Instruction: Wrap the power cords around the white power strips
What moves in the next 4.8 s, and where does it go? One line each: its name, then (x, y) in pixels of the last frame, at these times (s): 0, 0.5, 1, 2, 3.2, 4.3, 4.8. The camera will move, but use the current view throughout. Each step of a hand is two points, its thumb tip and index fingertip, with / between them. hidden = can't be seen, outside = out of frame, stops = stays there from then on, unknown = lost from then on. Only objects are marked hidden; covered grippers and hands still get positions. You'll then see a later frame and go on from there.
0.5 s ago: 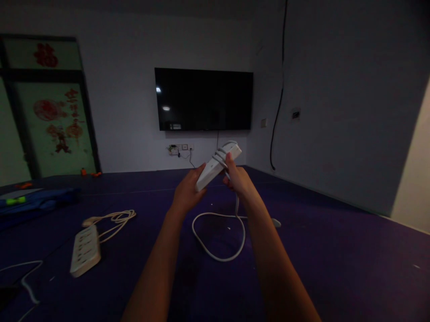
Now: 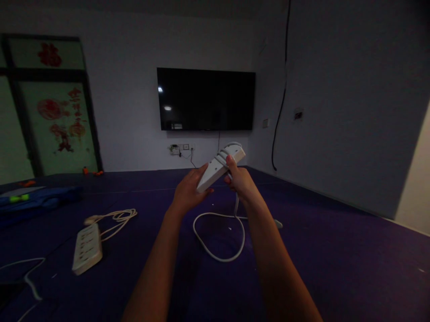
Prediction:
white power strip with blue sockets and cord: (220, 165) (210, 179) (208, 179) (199, 179) (205, 164) stops
left hand: (211, 191)/(207, 164) (204, 169)/(213, 179) (205, 166)/(209, 181) (191, 162)/(202, 175) (208, 173)/(194, 167) (205, 187)/(198, 177) (198, 184)/(193, 170)
right hand: (228, 155)/(219, 175) (217, 160)/(222, 185) (216, 158)/(214, 181) (224, 156)/(213, 186) (203, 161)/(208, 187) (226, 158)/(209, 178) (222, 157)/(210, 179)

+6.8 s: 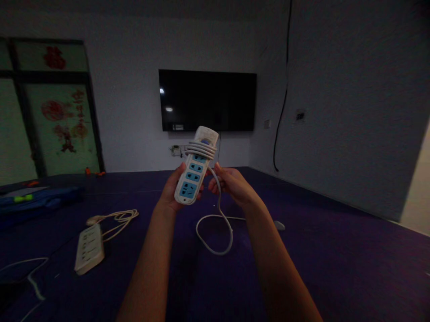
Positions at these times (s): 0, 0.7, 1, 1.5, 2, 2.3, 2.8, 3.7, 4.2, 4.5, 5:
white power strip with blue sockets and cord: (197, 165) (182, 167) (184, 165) (181, 166) (184, 164) (185, 165) (184, 164) (187, 167) (193, 162) (198, 159) (206, 158)
left hand: (186, 162)/(202, 171) (171, 164)/(188, 169) (173, 162)/(189, 168) (173, 163)/(189, 165) (175, 163)/(192, 167) (177, 163)/(192, 167) (175, 162)/(179, 154) (177, 166)/(178, 158) (192, 170)/(182, 161) (202, 173)/(188, 156) (206, 173)/(195, 155)
right hand: (211, 162)/(206, 179) (222, 155)/(221, 170) (226, 154)/(224, 168) (220, 157)/(218, 173) (216, 157)/(213, 174) (214, 160)/(209, 175) (213, 162)/(208, 176) (212, 163)/(208, 177) (208, 169)/(204, 183) (208, 168)/(211, 185) (200, 168)/(209, 179)

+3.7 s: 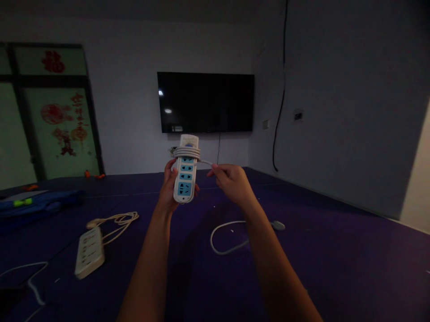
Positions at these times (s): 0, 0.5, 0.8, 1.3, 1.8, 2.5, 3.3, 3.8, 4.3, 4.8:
white power strip with blue sockets and cord: (187, 168) (193, 163) (198, 161) (206, 159) (213, 158) (211, 162) (184, 157) (195, 158) (207, 160) (211, 161)
left hand: (176, 168)/(177, 159) (191, 171)/(182, 162) (202, 175)/(188, 158) (206, 174)/(194, 157) (211, 176)/(196, 156) (178, 160)/(206, 179) (168, 162)/(179, 168) (184, 169)/(189, 181) (202, 180)/(193, 166) (206, 181)/(194, 164)
right hand: (211, 164)/(207, 178) (208, 171)/(204, 184) (207, 170)/(211, 186) (200, 169)/(208, 180) (208, 164)/(212, 177) (215, 158)/(221, 179) (211, 174)/(209, 181) (215, 168)/(211, 176) (209, 172)/(214, 182) (207, 170)/(208, 173)

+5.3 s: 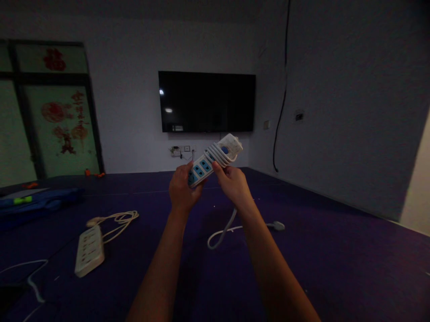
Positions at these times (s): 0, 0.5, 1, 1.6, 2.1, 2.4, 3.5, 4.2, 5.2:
white power strip with blue sockets and cord: (214, 160) (215, 161) (212, 160) (215, 160) (215, 160) (215, 160) (216, 161) (212, 162) (197, 165)
left hand: (205, 181)/(194, 163) (216, 183)/(199, 162) (209, 180)/(199, 156) (210, 180)/(201, 152) (211, 179)/(204, 153) (211, 180)/(203, 154) (216, 183)/(206, 154) (218, 183)/(198, 151) (207, 177)/(185, 153)

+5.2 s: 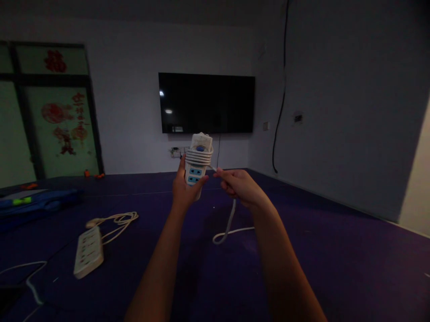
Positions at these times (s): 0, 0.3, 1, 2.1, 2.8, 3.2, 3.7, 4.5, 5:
white power strip with blue sockets and cord: (198, 165) (189, 164) (207, 162) (223, 159) (217, 156) (204, 153) (207, 161) (216, 164) (218, 163)
left hand: (207, 178)/(185, 154) (196, 178)/(174, 155) (203, 180)/(197, 158) (224, 184)/(215, 152) (212, 180)/(204, 169) (200, 172)/(184, 158) (199, 174)/(188, 162) (199, 179)/(199, 170) (204, 166)/(195, 163)
right hand: (216, 169)/(214, 180) (215, 173)/(208, 179) (205, 176)/(204, 183) (218, 162)/(221, 174) (214, 163)/(218, 174) (210, 170)/(212, 182) (201, 174)/(214, 187) (217, 158)/(212, 180) (225, 155)/(217, 174)

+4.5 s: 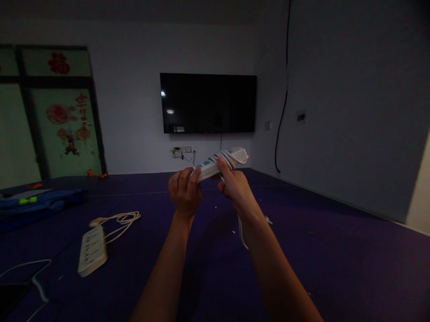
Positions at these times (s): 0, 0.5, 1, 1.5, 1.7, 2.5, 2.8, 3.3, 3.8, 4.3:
white power strip with blue sockets and cord: (217, 165) (219, 163) (213, 162) (212, 161) (212, 160) (217, 167) (218, 166) (218, 165) (214, 166) (208, 161)
left hand: (200, 179)/(200, 170) (205, 167)/(197, 163) (205, 173)/(197, 168) (204, 176)/(193, 160) (205, 173)/(194, 157) (201, 174)/(201, 170) (199, 176)/(203, 170) (199, 162)/(199, 163) (198, 169)/(199, 172) (197, 170)/(195, 170)
right hand: (218, 158)/(214, 180) (226, 155)/(219, 175) (222, 158)/(216, 177) (222, 164)/(213, 177) (224, 162)/(215, 175) (220, 159)/(213, 182) (220, 161)/(215, 181) (226, 158)/(218, 173) (219, 160)/(214, 176) (227, 158)/(216, 183)

